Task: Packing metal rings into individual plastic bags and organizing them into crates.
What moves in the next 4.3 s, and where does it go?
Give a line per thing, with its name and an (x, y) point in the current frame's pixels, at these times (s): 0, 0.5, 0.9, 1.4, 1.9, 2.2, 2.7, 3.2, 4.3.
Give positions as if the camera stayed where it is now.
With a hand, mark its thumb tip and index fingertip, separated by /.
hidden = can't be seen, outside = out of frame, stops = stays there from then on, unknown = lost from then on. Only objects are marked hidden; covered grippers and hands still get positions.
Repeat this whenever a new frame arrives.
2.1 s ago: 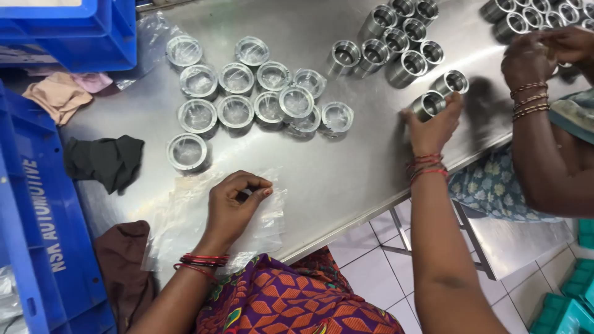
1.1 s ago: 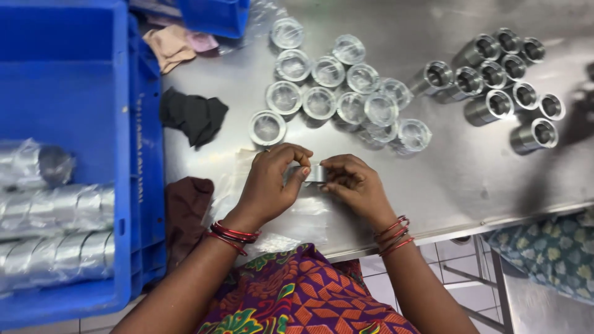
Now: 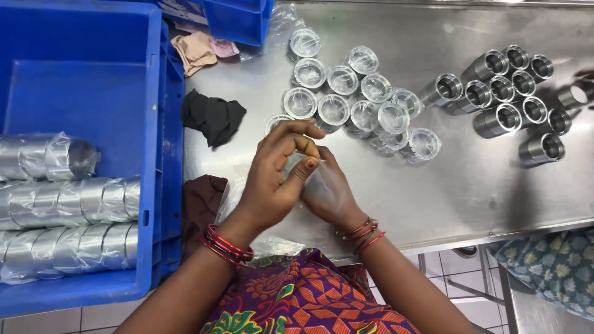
steel ring: (314, 172) (327, 155) (332, 99) hidden hidden hidden hidden hidden hidden
clear plastic bag: (320, 186) (325, 155) (332, 99) hidden hidden hidden hidden hidden hidden
stack of bagged steel rings: (303, 109) (303, 109) (298, 107) (311, 91) (306, 114) (163, 97) (74, 124) (87, 148) (113, 157)
stack of bagged steel rings: hidden hidden hidden hidden hidden hidden (207, 67) (207, 67) (346, 102)
left hand: (320, 161)/(313, 160) (310, 175)/(311, 165) (293, 142)/(276, 113) (307, 95)/(298, 75) (301, 126)/(285, 98) (143, 75)/(154, 60) (110, 68)/(132, 67) (115, 117)/(136, 116) (322, 108)/(322, 78)
right hand: (292, 192)/(307, 153) (330, 166)/(318, 147) (304, 119)/(333, 100) (302, 121)/(328, 83) (312, 131)/(312, 96) (163, 139)/(158, 51) (66, 141)/(38, 85) (155, 121)/(134, 118) (343, 145)/(360, 110)

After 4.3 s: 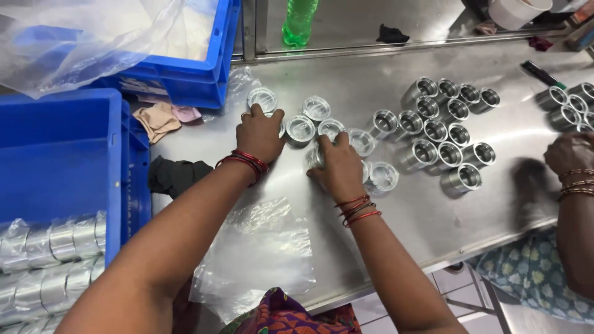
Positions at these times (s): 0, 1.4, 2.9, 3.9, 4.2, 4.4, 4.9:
stack of bagged steel rings: (299, 135) (303, 161) (63, 166) (25, 187) stops
stack of bagged steel rings: (371, 172) (371, 172) (371, 172) (372, 149) (368, 156) (383, 187) (380, 190)
left hand: (283, 142)/(278, 115) (287, 168)/(285, 144) (39, 123)/(52, 133) (315, 109)/(323, 90) (333, 107)/(347, 93) (340, 124)/(345, 98) (387, 130)/(387, 118)
right hand: (308, 173)/(318, 139) (308, 182)/(323, 156) outside/(58, 135) (355, 164)/(371, 138) (356, 183)/(371, 153) (375, 206)/(389, 175) (368, 201)/(384, 174)

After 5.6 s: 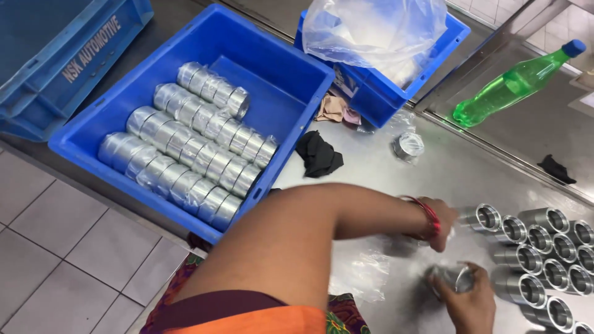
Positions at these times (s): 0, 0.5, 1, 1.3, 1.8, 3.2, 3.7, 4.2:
stack of bagged steel rings: (447, 271) (336, 113) (263, 102) (265, 114) (269, 112) (262, 122) stops
bagged steel ring: (408, 146) (408, 146) (408, 146) (408, 146) (410, 135) (226, 62) (220, 68) (220, 68)
left hand: (435, 247)/(449, 224) (314, 140)/(336, 99) (248, 129)/(279, 103) (256, 129)/(273, 112) (280, 143)/(297, 106) (206, 27)/(217, 26) (200, 43)/(219, 38) (202, 27)/(226, 26)
right hand: (429, 283)/(465, 269) (329, 136)/(350, 103) (258, 116)/(278, 89) (268, 127)/(277, 102) (417, 134)/(419, 126) (232, 66)/(238, 67) (321, 114)/(309, 100) (443, 286)/(439, 269)

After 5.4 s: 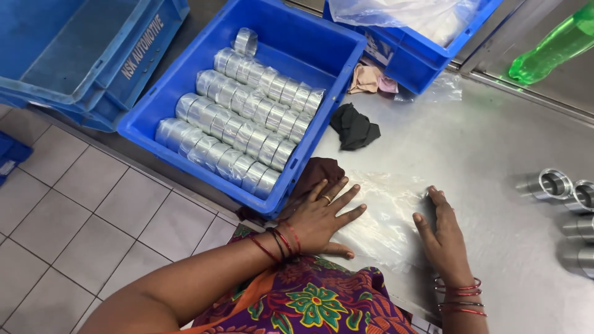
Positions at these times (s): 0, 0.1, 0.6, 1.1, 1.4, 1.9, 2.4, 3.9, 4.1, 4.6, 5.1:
steel ring: (548, 185) (548, 185) (548, 185) (548, 185) (548, 185) (502, 217) (484, 262) (465, 225) (463, 223) (476, 220) (449, 214)
clear plastic bag: hidden hidden hidden hidden hidden hidden (428, 215) (426, 228) (423, 228) (426, 221) (428, 222)
left hand: (353, 259)/(364, 206) (353, 258)/(364, 206) (353, 255)/(363, 206) (341, 247)/(346, 204) (375, 242)/(382, 222) (423, 242)/(419, 235) (437, 197)/(433, 197) (437, 216)/(440, 213) (431, 217)/(431, 216) (432, 213)/(431, 207) (426, 206)/(428, 203)
right hand: (415, 214)/(431, 189) (414, 214)/(431, 190) (414, 214)/(430, 194) (404, 214)/(421, 193) (503, 210)/(537, 197) (486, 229)/(507, 203) (461, 269)/(500, 250) (468, 234)/(472, 228) (466, 225)/(477, 220) (487, 223)/(479, 209) (454, 213)/(463, 209)

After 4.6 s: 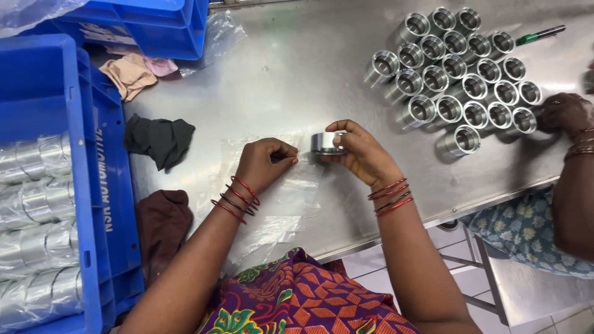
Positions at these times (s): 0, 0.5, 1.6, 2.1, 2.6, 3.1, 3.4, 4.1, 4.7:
steel ring: (328, 144) (305, 154) (308, 156) (311, 150) (344, 132) (304, 110) stops
clear plastic bag: (295, 172) (298, 170) (311, 151) (311, 150) (344, 132) (304, 110) stops
steel ring: (461, 142) (461, 142) (461, 142) (461, 142) (461, 142) (461, 142) (461, 142) (374, 130) (328, 177)
clear plastic bag: hidden hidden hidden hidden (299, 183) (306, 181) (308, 175) (310, 187) (317, 189)
left hand: (295, 160)/(291, 156) (287, 157)/(287, 153) (304, 111)/(300, 113) (304, 168)/(301, 161) (297, 176)/(298, 171) (308, 165)/(310, 162) (299, 159)/(301, 156) (317, 174)/(316, 170) (317, 173)/(319, 166)
right hand: (336, 142)/(327, 131) (306, 153)/(315, 139) (290, 177)/(309, 115) (316, 145)/(319, 144) (345, 141)/(347, 132) (334, 164)/(329, 166) (320, 171)/(328, 162) (360, 149)/(380, 120) (330, 167)/(336, 164)

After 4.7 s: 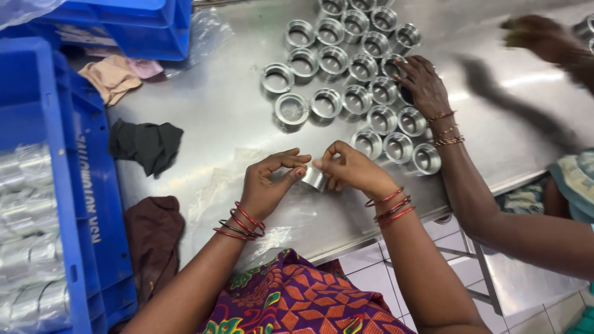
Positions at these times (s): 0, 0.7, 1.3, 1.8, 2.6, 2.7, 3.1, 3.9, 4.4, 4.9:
steel ring: (316, 175) (303, 169) (290, 163) (292, 142) (224, 144) stops
clear plastic bag: (304, 188) (265, 178) (291, 162) (293, 142) (224, 144) stops
steel ring: (367, 146) (367, 146) (367, 146) (367, 146) (367, 146) (367, 146) (367, 146) (316, 197) (298, 188) (292, 181)
clear plastic bag: hidden hidden hidden hidden (289, 196) (291, 194) (291, 194) (298, 208) (314, 190) (295, 179)
left hand: (303, 172)/(305, 165) (261, 149)/(262, 151) (278, 175)/(283, 166) (284, 206)/(287, 201) (292, 189)/(294, 188) (289, 190)/(291, 187) (276, 178)/(279, 175) (302, 196)/(303, 188) (306, 171)/(302, 171) (285, 184)/(285, 180)
right hand: (317, 166)/(324, 162) (303, 180)/(319, 126) (309, 167)/(294, 158) (291, 162)/(308, 113) (322, 171)/(318, 160) (323, 177)/(321, 169) (313, 192)/(317, 175) (313, 201)/(326, 194) (291, 205)/(301, 154) (313, 182)/(292, 168)

